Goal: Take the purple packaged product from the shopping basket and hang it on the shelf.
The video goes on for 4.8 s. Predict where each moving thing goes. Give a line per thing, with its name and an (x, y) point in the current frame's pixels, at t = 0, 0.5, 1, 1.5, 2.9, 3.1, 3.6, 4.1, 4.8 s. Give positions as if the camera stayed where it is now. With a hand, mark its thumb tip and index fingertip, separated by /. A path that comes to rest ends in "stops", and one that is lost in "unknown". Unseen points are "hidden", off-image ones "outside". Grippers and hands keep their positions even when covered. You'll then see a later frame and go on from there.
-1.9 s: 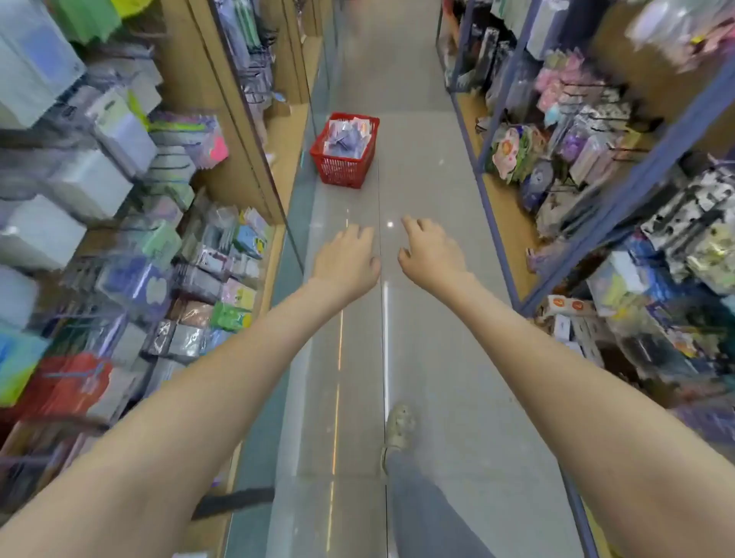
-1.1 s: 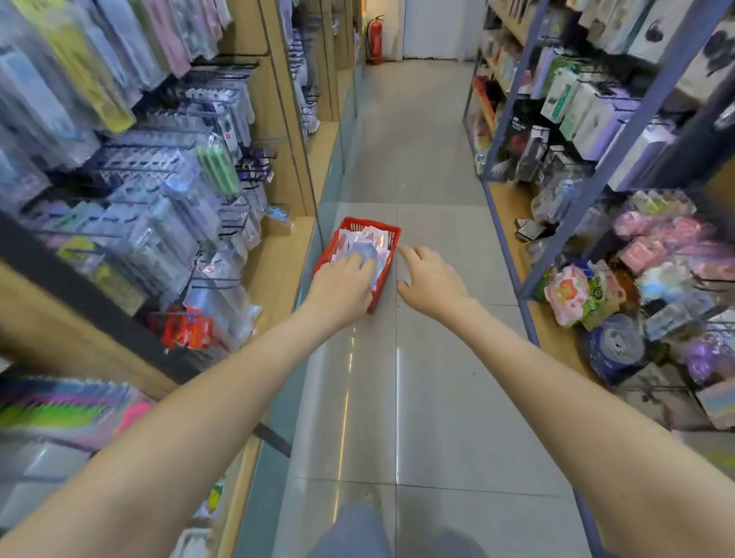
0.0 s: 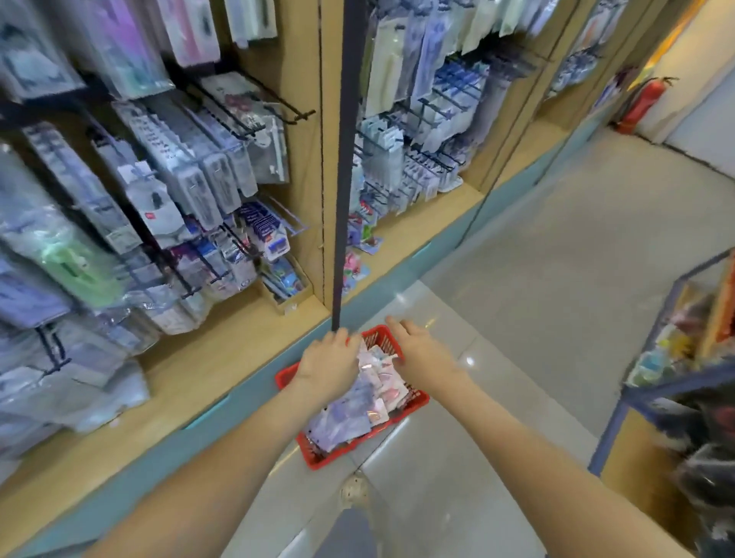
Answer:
purple correction tape pack: hidden hidden (338, 377) (333, 382) (426, 172) (540, 70) outside outside outside
purple correction tape pack: hidden hidden (349, 399) (350, 406) hidden hidden hidden hidden outside
left hand: (355, 354)/(354, 332) (332, 393)/(315, 372) (358, 422)/(340, 416) (354, 397)/(337, 418) (431, 173)/(419, 158) (549, 68)/(536, 45) outside outside outside
right hand: (400, 355)/(391, 312) (387, 357)/(363, 332) (393, 391)/(371, 372) (340, 391)/(335, 372) (437, 181)/(414, 162) (566, 66)/(535, 52) outside outside outside

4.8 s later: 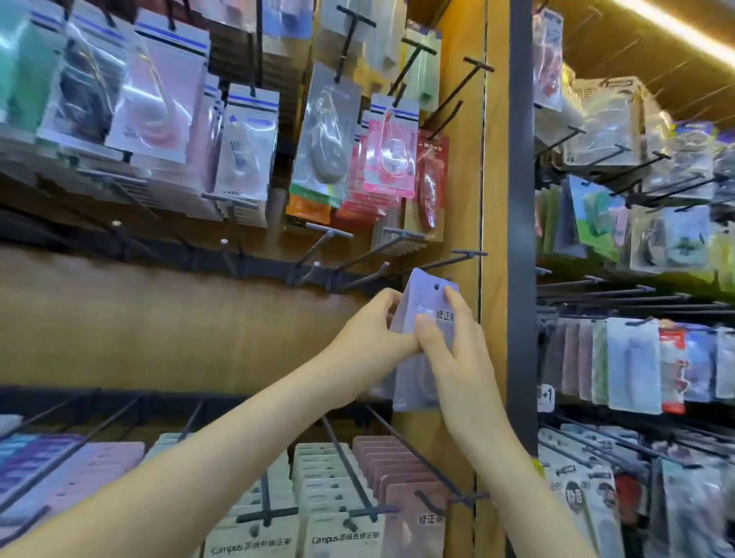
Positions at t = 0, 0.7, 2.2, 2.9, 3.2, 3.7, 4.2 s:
purple correction tape pack: (426, 339) (436, 330) (388, 315) hidden hidden hidden hidden
purple correction tape pack: (396, 334) (367, 335) (437, 319) (399, 331) (392, 328) stops
left hand: (446, 324)/(426, 305) (374, 340)/(379, 302) (444, 322)/(445, 285) (391, 347)/(401, 291) (350, 341)/(352, 293) unknown
right hand: (423, 314)/(443, 276) (410, 311)/(452, 262) (433, 311)/(455, 264) (392, 320)/(413, 286) (373, 335)/(395, 297) unknown

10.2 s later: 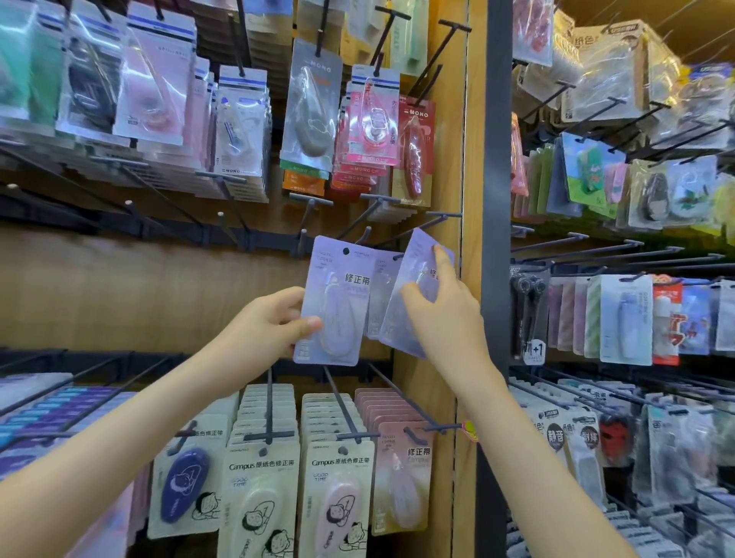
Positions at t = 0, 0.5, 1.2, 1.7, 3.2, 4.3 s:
purple correction tape pack: (416, 295) (424, 286) (416, 294) (407, 296) (379, 281) hidden
purple correction tape pack: (335, 301) (340, 297) (338, 295) (335, 305) (408, 296) hidden
left hand: (323, 317)/(337, 299) (327, 312)/(341, 290) (326, 307)/(339, 289) (328, 315)/(337, 296) (399, 310)/(395, 279) unknown
right hand: (413, 279)/(437, 235) (417, 264)/(429, 224) (411, 277)/(426, 226) (398, 290)/(404, 241) (403, 290)/(415, 253) unknown

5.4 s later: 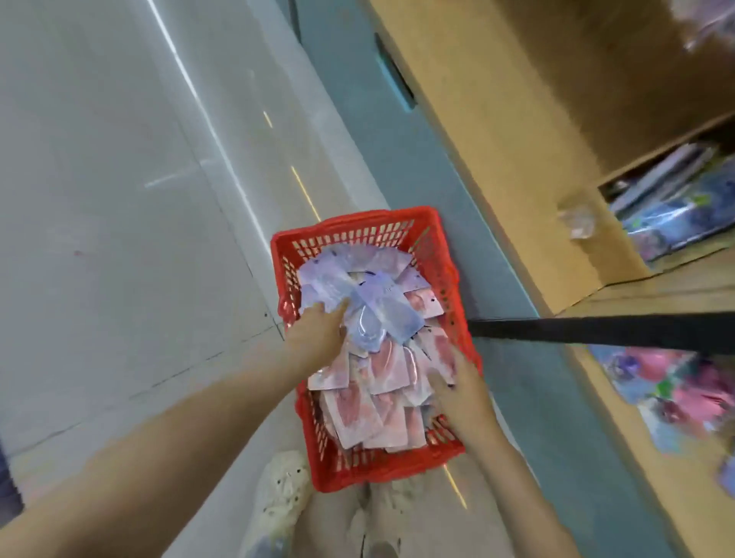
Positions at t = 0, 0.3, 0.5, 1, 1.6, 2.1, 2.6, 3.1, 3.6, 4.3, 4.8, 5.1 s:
purple correction tape pack: (390, 306) (386, 306) (384, 322) (403, 339) hidden hidden hidden hidden hidden hidden hidden hidden
purple correction tape pack: (328, 282) (328, 282) (333, 292) (322, 306) hidden hidden hidden hidden hidden hidden hidden hidden
left hand: (342, 325)/(346, 292) (339, 290)/(326, 268) (342, 301)/(313, 275) (328, 323)/(296, 284) unknown
right hand: (432, 374)/(433, 344) (380, 294)/(398, 284) (375, 306)/(393, 299) (394, 334)/(411, 316) unknown

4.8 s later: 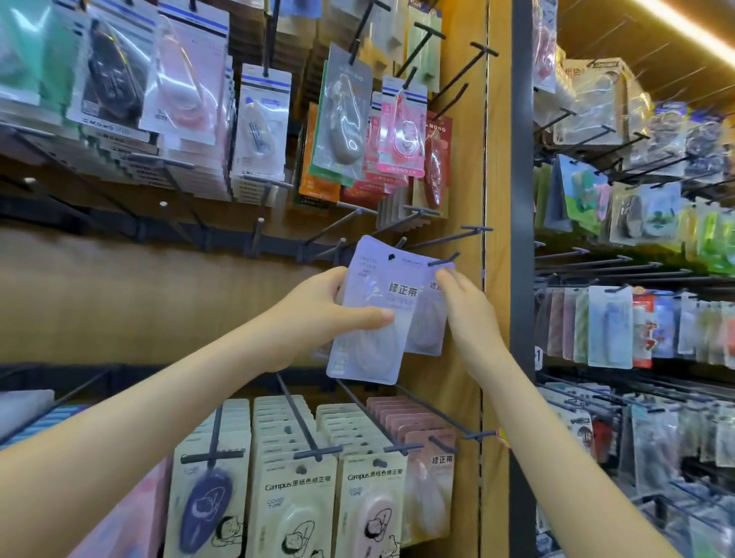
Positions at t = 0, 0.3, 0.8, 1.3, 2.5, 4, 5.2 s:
purple correction tape pack: (430, 308) (446, 339) hidden hidden hidden hidden hidden
purple correction tape pack: (378, 311) (411, 311) (441, 300) (453, 298) (426, 308) hidden hidden
purple correction tape pack: hidden hidden hidden (426, 281) (379, 286) (437, 308) hidden
left hand: (393, 309)/(386, 282) (432, 311)/(425, 285) (456, 291)/(451, 277) (467, 287)/(458, 277) (378, 279)/(384, 268) (373, 338)/(354, 274) unknown
right hand: (440, 267)/(429, 261) (438, 266)/(428, 266) (465, 258)/(459, 253) (452, 268)/(468, 244) (421, 288)/(436, 264) (396, 327)/(416, 282) unknown

